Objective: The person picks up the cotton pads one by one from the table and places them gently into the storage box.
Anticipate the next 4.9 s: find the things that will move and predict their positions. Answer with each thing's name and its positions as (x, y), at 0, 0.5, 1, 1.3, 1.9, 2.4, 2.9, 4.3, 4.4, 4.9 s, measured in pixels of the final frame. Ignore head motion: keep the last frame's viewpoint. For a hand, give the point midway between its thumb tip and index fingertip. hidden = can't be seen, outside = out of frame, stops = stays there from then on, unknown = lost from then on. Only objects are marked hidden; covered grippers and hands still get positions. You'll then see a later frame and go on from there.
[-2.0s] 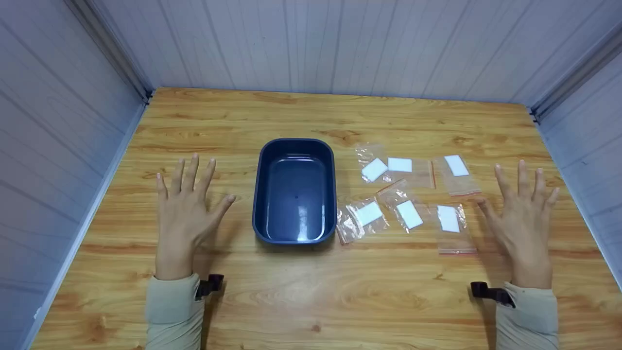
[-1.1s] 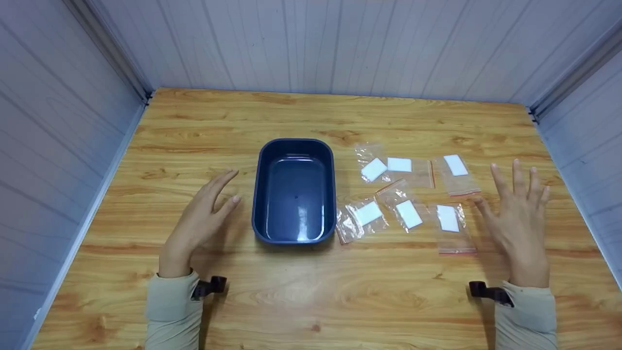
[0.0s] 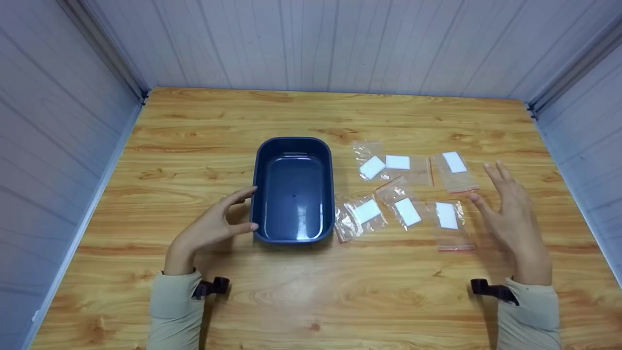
clear zip bag with white cotton pad: (450, 224) (450, 224) (450, 224) (450, 224) (450, 224) (452, 226) (451, 223) (448, 208) (445, 206) (431, 190)
right hand: (474, 178) (453, 185) (444, 201) (449, 213) (455, 229) (457, 238) (453, 234) (458, 207) (456, 205) (444, 191)

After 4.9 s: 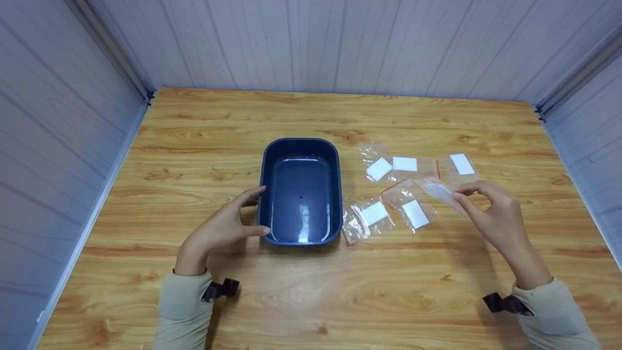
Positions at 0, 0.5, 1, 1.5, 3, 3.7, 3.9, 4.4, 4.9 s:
clear zip bag with white cotton pad: (440, 193) (417, 187) (398, 183) (373, 186) (315, 210) (307, 218) stops
right hand: (454, 193) (432, 187) (409, 180) (379, 181) (317, 201) (328, 193) (336, 192) (349, 194) (350, 205)

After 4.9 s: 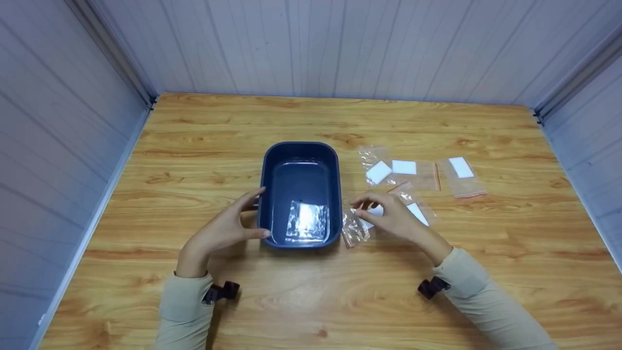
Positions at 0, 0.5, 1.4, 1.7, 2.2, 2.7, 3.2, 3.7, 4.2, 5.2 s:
clear zip bag with white cotton pad: (363, 223) (364, 222) (366, 222) (365, 221) (371, 219) (376, 211) (373, 206) (363, 200) (344, 201) (299, 202)
right hand: (350, 208) (350, 224) (351, 226) (351, 227) (358, 229) (365, 219) (362, 213) (353, 208) (338, 209) (292, 208)

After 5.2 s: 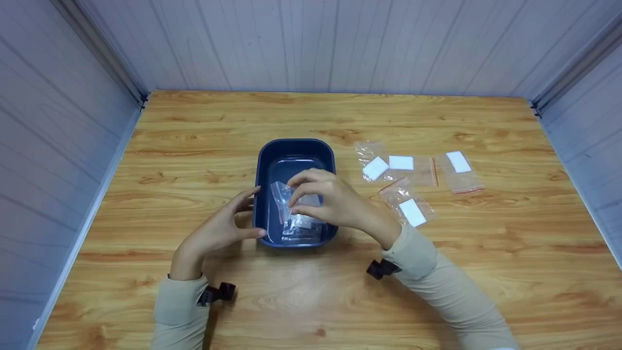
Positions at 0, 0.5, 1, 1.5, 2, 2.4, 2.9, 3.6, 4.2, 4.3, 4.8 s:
clear zip bag with white cotton pad: (294, 201) (293, 209) (290, 223) stops
right hand: (287, 208) (285, 213) (287, 210) (301, 200) (324, 189) (347, 179) (367, 175) (388, 174) (394, 179) stops

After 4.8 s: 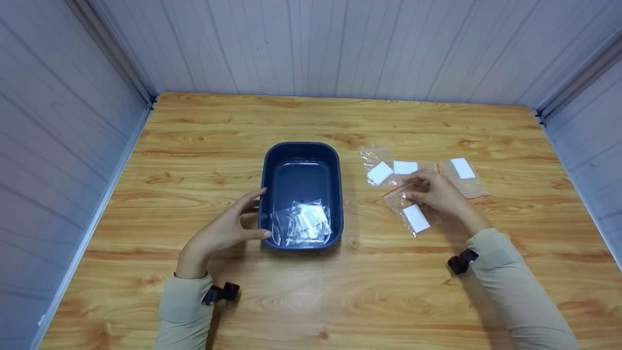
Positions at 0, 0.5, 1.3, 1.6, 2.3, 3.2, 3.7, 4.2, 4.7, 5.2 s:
clear zip bag with white cotton pad: (411, 210) (408, 209) (404, 207) (401, 202) (400, 182) (378, 180) (358, 183) (330, 191) (310, 193) (306, 198)
right hand: (401, 187) (399, 188) (404, 190) (407, 185) (411, 170) (391, 170) (373, 174) (344, 182) (319, 180) (310, 183)

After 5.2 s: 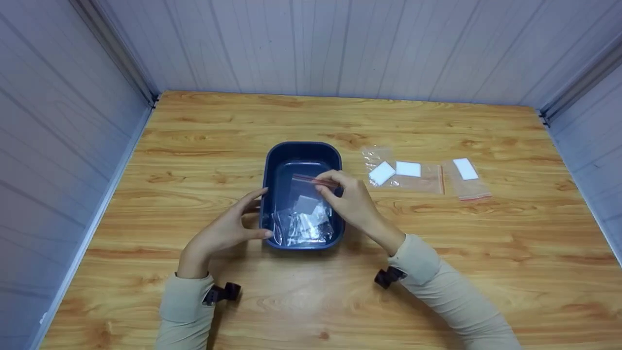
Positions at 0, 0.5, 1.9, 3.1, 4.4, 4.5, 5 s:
right hand: (312, 183) (314, 183) (364, 166) (404, 173) (423, 174) (424, 175) (430, 177)

